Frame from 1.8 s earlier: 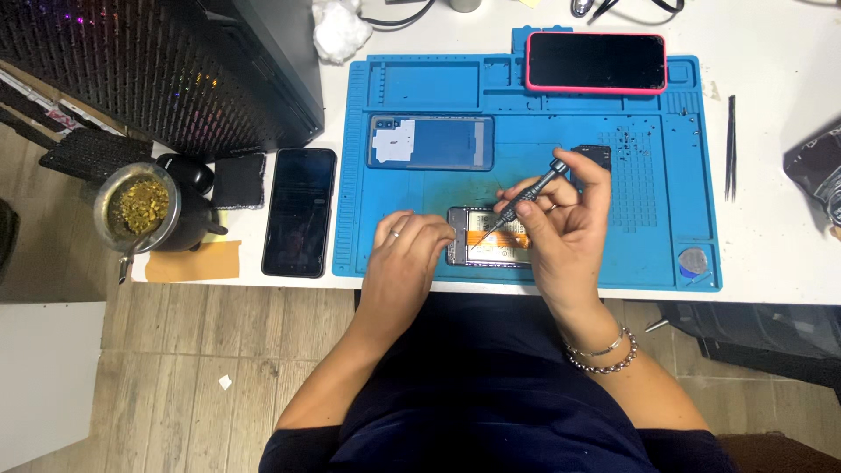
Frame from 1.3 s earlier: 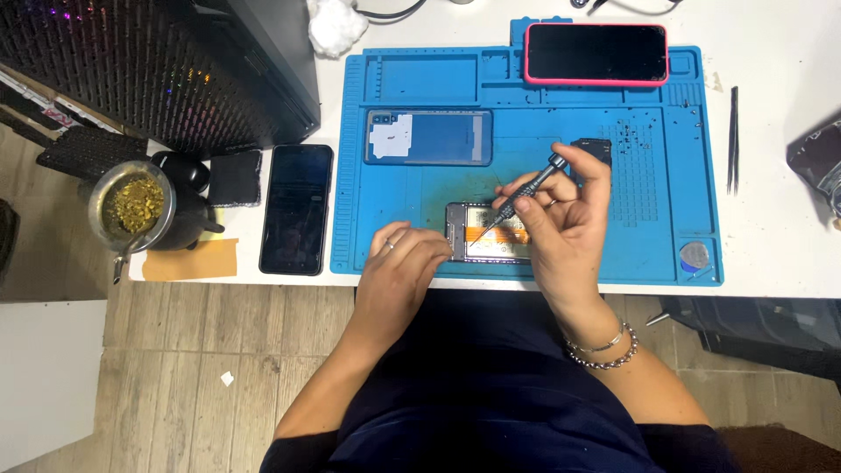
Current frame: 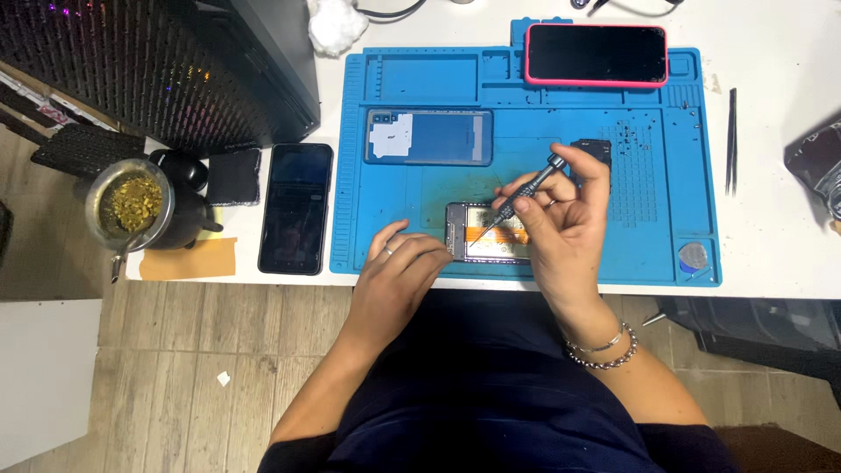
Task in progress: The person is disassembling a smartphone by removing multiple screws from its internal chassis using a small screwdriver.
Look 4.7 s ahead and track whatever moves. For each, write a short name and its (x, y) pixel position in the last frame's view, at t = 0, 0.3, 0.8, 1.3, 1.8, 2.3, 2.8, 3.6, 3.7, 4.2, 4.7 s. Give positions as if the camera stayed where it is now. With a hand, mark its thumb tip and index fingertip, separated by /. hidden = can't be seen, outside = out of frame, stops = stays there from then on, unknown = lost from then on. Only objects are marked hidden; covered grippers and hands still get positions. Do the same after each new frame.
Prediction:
precision screwdriver: (520, 196) (519, 197) (519, 198) (480, 219) (478, 220) (477, 220) (463, 233) (451, 242) (450, 246) (456, 242) (458, 242)
left hand: (444, 262)/(451, 259) (446, 265)/(451, 260) (445, 267)/(450, 264) (446, 261)/(449, 253) (445, 261)/(448, 252) (445, 262)/(448, 252) (442, 261)/(447, 253) (438, 259)/(445, 252) (434, 257)/(444, 254) (419, 251)/(443, 246) (417, 248)/(442, 245)
right hand: (516, 196)/(559, 147) (516, 196)/(559, 147) (515, 199)/(557, 149) (469, 232)/(500, 181) (465, 234)/(494, 185) (464, 235)/(491, 186) (455, 250)/(470, 204) (449, 262)/(446, 234) (449, 259)/(441, 232) (445, 262)/(452, 233) (454, 255)/(452, 228)

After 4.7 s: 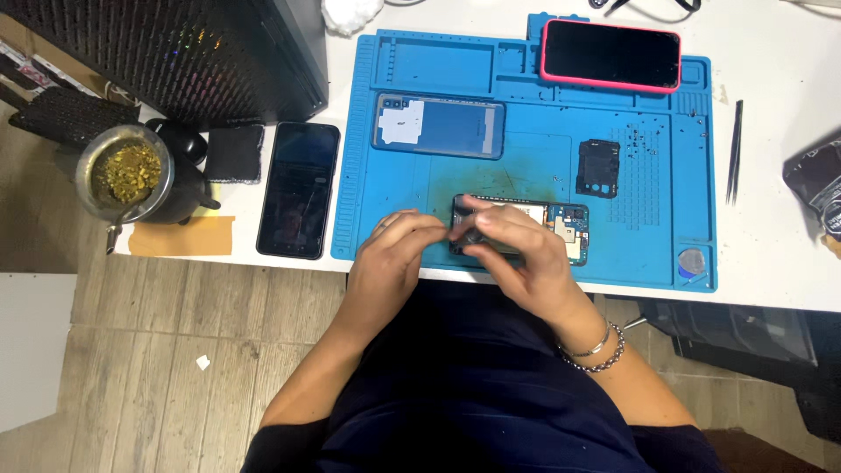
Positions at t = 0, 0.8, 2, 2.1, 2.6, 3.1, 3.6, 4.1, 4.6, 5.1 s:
precision screwdriver: (470, 233) (472, 229) (543, 198) (544, 198) (547, 201) (553, 202) (559, 214) (559, 215) (558, 215) (537, 219)
left hand: (423, 238)/(450, 236) (417, 236)/(448, 230) (406, 201)/(413, 195) (404, 201)/(414, 194) (409, 197)/(418, 196) (414, 191)/(409, 192) (464, 249)/(471, 248) stops
right hand: (464, 246)/(467, 218) (456, 245)/(471, 212) (537, 200)/(600, 152) (538, 202)/(599, 154) (539, 206)/(598, 157) (543, 208)/(602, 157) (546, 222)/(607, 175) (544, 223)/(602, 178) (545, 223)/(604, 178) (524, 226)/(582, 182)

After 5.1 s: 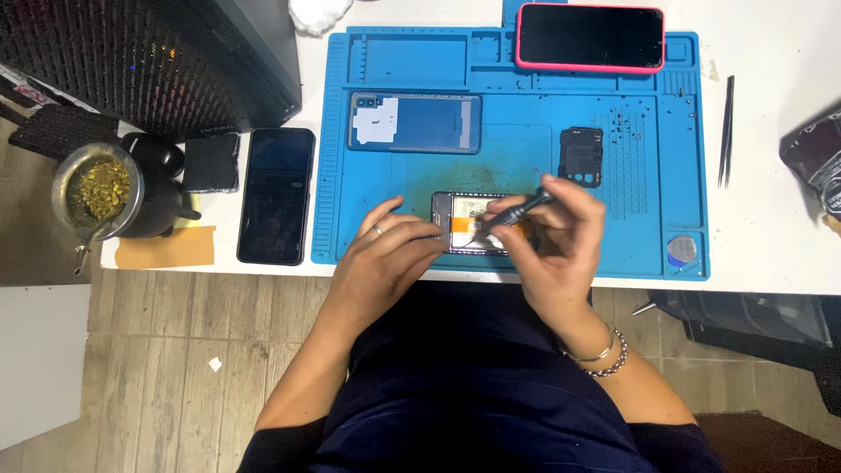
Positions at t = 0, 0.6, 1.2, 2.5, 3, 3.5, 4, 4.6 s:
precision screwdriver: (507, 217) (477, 219) (477, 219) (451, 244) (457, 235) (458, 242) stops
right hand: (496, 225)/(550, 177) (463, 234)/(501, 188) (464, 234)/(503, 189) (447, 253)/(450, 234) (454, 247)/(463, 217) (450, 252)/(459, 231) (451, 250)/(459, 220) (447, 256)/(456, 232)

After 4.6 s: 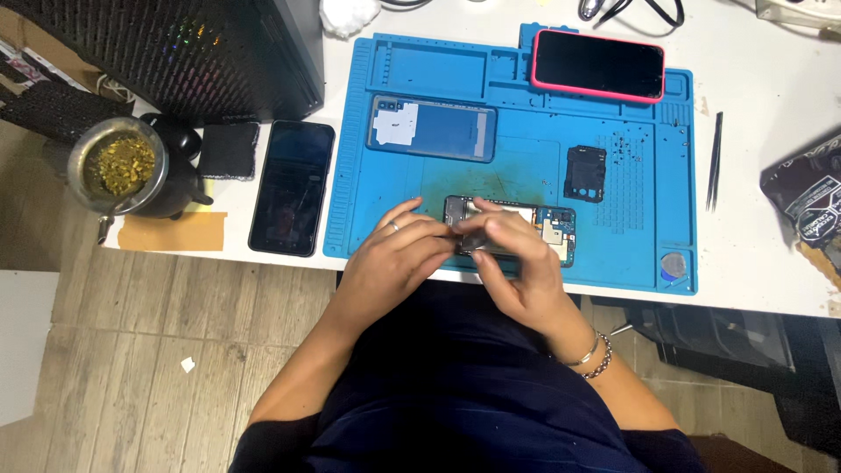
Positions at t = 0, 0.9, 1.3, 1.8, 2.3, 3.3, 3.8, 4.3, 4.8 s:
precision screwdriver: (473, 239) (599, 225) (606, 226) (606, 223) (597, 225) (664, 204) (655, 202) (650, 200) (666, 206)
left hand: (450, 256)/(455, 248) (461, 260)/(460, 223) (419, 228)/(410, 249) (406, 198)/(414, 181) (402, 200)/(405, 178) (517, 250)/(517, 209) (511, 264)/(521, 206) (514, 265)/(522, 206) (553, 216)/(561, 180)
right hand: (465, 252)/(480, 227) (585, 226)/(663, 209) (587, 226)/(662, 210) (586, 226)/(663, 205) (579, 228)/(652, 205) (679, 203)/(728, 175) (668, 198)/(732, 169) (664, 196)/(721, 165) (689, 203)/(738, 174)

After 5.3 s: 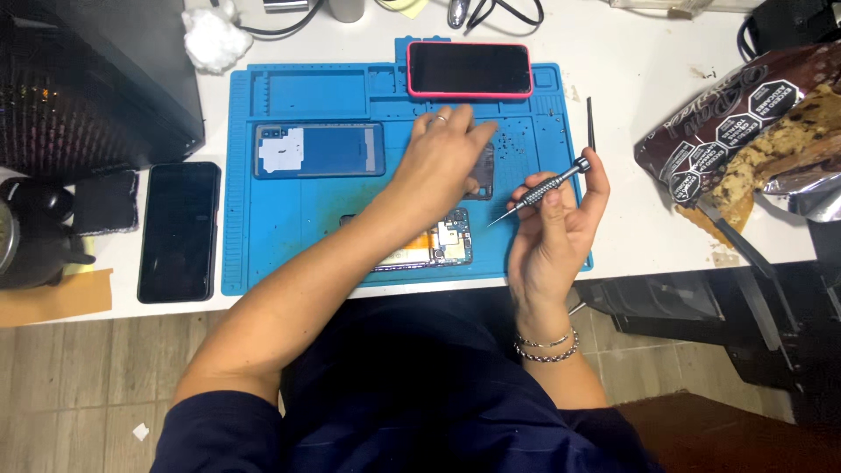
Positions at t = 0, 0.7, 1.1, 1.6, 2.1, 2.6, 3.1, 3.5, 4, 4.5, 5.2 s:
black plastic motherboard cover: (481, 172) (465, 233) (462, 238) (457, 239) (453, 236) (452, 237) (457, 239) (456, 239) (451, 234) stops
left hand: (467, 186)/(486, 136) (452, 242)/(468, 220) (472, 276)/(466, 229) (457, 264)/(466, 215) (450, 267)/(457, 198) (457, 271)/(460, 216) (459, 260)/(461, 213) (457, 263)/(465, 215) (420, 209)/(422, 184) (438, 179)/(439, 187) (424, 203)/(430, 204)

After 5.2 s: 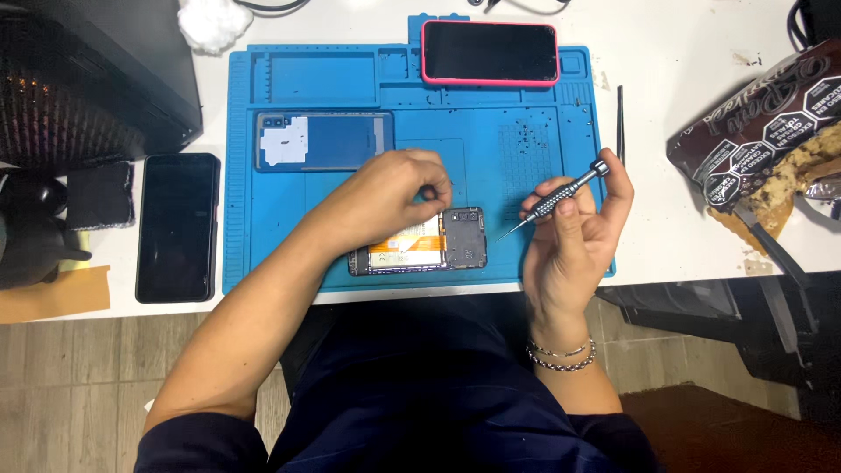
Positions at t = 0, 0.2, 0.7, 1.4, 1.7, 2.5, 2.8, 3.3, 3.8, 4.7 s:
precision screwdriver: (555, 200) (556, 199) (555, 199) (556, 200) (554, 199) (537, 195) (493, 181) (483, 186) (483, 185) (471, 189)
left hand: (438, 206)/(444, 207) (438, 209)/(444, 211) (439, 208)/(447, 209) (434, 220)/(450, 211) (435, 225)/(446, 213) (431, 249)/(443, 228) (443, 275)/(453, 234) (442, 273)/(448, 232) stops
right hand: (567, 197)/(611, 156) (566, 196)/(611, 155) (566, 195)/(610, 156) (567, 196)/(612, 155) (565, 196)/(609, 155) (544, 194)/(594, 150) (484, 189)/(530, 145) (477, 191)/(518, 153) (476, 190)/(521, 154) (473, 198)/(501, 162)

